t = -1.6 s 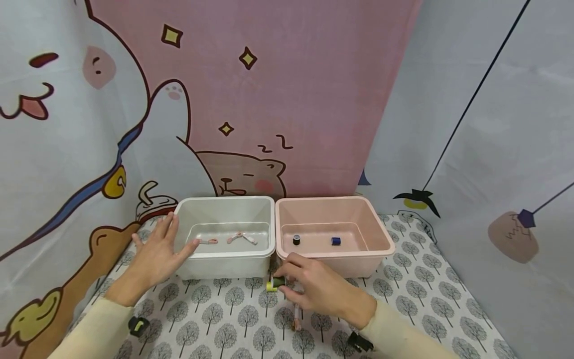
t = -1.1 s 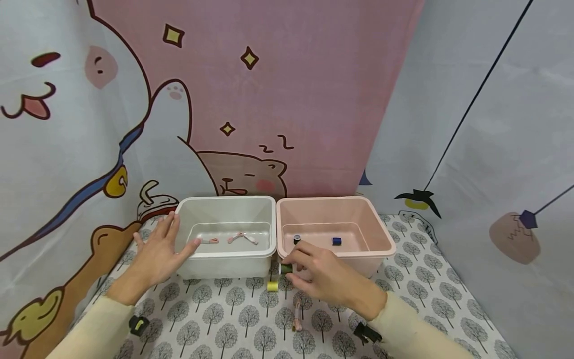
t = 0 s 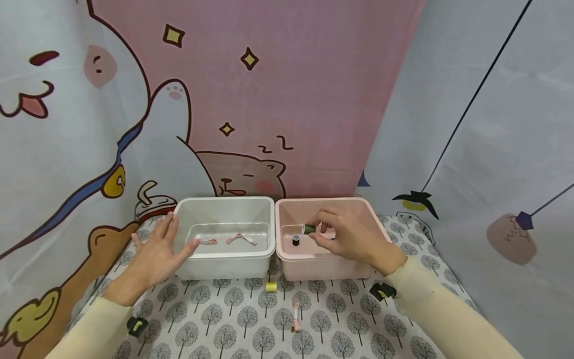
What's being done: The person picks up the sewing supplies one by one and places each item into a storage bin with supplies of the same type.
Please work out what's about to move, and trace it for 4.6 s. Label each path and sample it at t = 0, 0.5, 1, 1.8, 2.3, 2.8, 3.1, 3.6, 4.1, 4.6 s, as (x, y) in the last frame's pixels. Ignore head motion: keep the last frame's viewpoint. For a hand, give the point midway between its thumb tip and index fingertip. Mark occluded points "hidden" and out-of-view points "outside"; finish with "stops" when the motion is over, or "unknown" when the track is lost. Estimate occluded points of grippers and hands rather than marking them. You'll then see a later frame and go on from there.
dark green thread spool: (309, 229) (315, 214) (316, 203) (317, 198) (311, 239) stops
right hand: (316, 232) (323, 217) (323, 206) (324, 200) (327, 200) (331, 204) (332, 211) (334, 225) (332, 242) (324, 268)

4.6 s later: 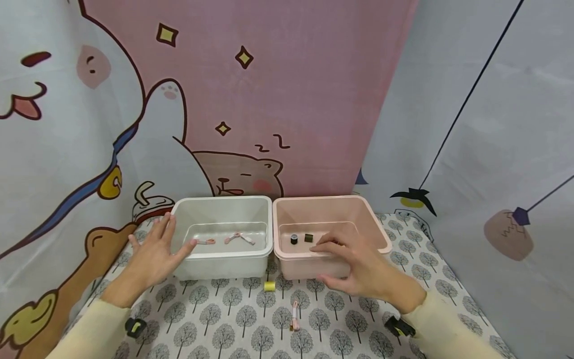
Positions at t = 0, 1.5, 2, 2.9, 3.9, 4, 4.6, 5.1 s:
small pink zipper: (294, 316) (294, 316) (294, 319) (294, 319) (289, 305) (288, 303) (282, 286) (276, 266)
right hand: (322, 267) (296, 325) (297, 326) (297, 327) (293, 312) (292, 309) (285, 291) (280, 269)

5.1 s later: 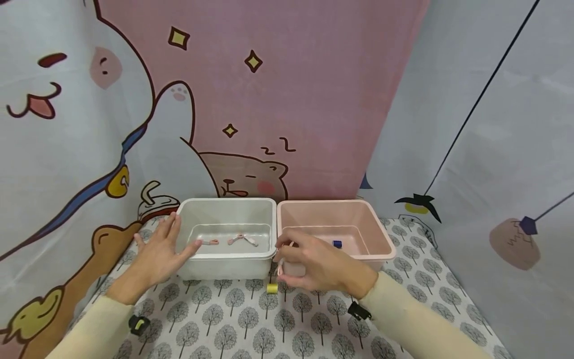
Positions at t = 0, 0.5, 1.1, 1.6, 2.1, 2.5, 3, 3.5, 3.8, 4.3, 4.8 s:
small pink zipper: (280, 268) (277, 250) (272, 229) (263, 213) (257, 206) (256, 204) (257, 243) stops
right hand: (284, 271) (282, 252) (276, 231) (268, 216) (262, 207) (261, 205) (264, 209) (266, 212) (268, 218) (276, 230) (279, 238)

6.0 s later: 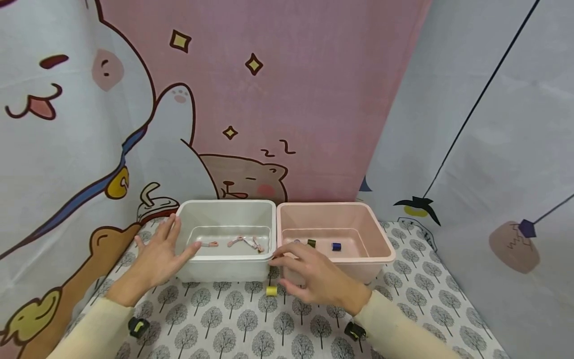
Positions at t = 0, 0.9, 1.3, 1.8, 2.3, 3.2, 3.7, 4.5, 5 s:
yellow thread spool: (272, 291) (272, 291) (272, 291) (270, 293) (270, 293) (271, 297) stops
right hand: (281, 273) (275, 300) stops

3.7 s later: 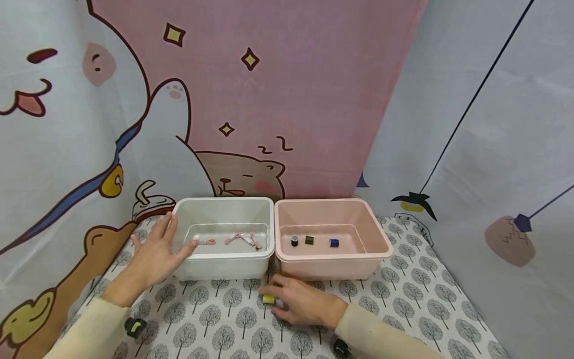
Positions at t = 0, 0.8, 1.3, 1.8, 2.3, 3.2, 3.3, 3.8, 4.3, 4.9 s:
yellow thread spool: (268, 299) (269, 300) (271, 298) (272, 296) (273, 292) (278, 280) (279, 277) (290, 259) (311, 236) (323, 217)
right hand: (270, 302) (271, 303) (273, 301) (273, 299) (274, 296) (281, 285) (282, 281) (294, 262) (317, 239) (329, 219)

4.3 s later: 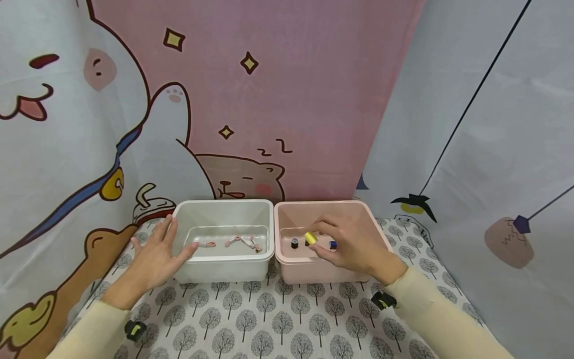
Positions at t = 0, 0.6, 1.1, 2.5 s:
yellow thread spool: (310, 238) (323, 219) (328, 207) (322, 245)
right hand: (316, 241) (328, 221) (333, 211) (339, 216)

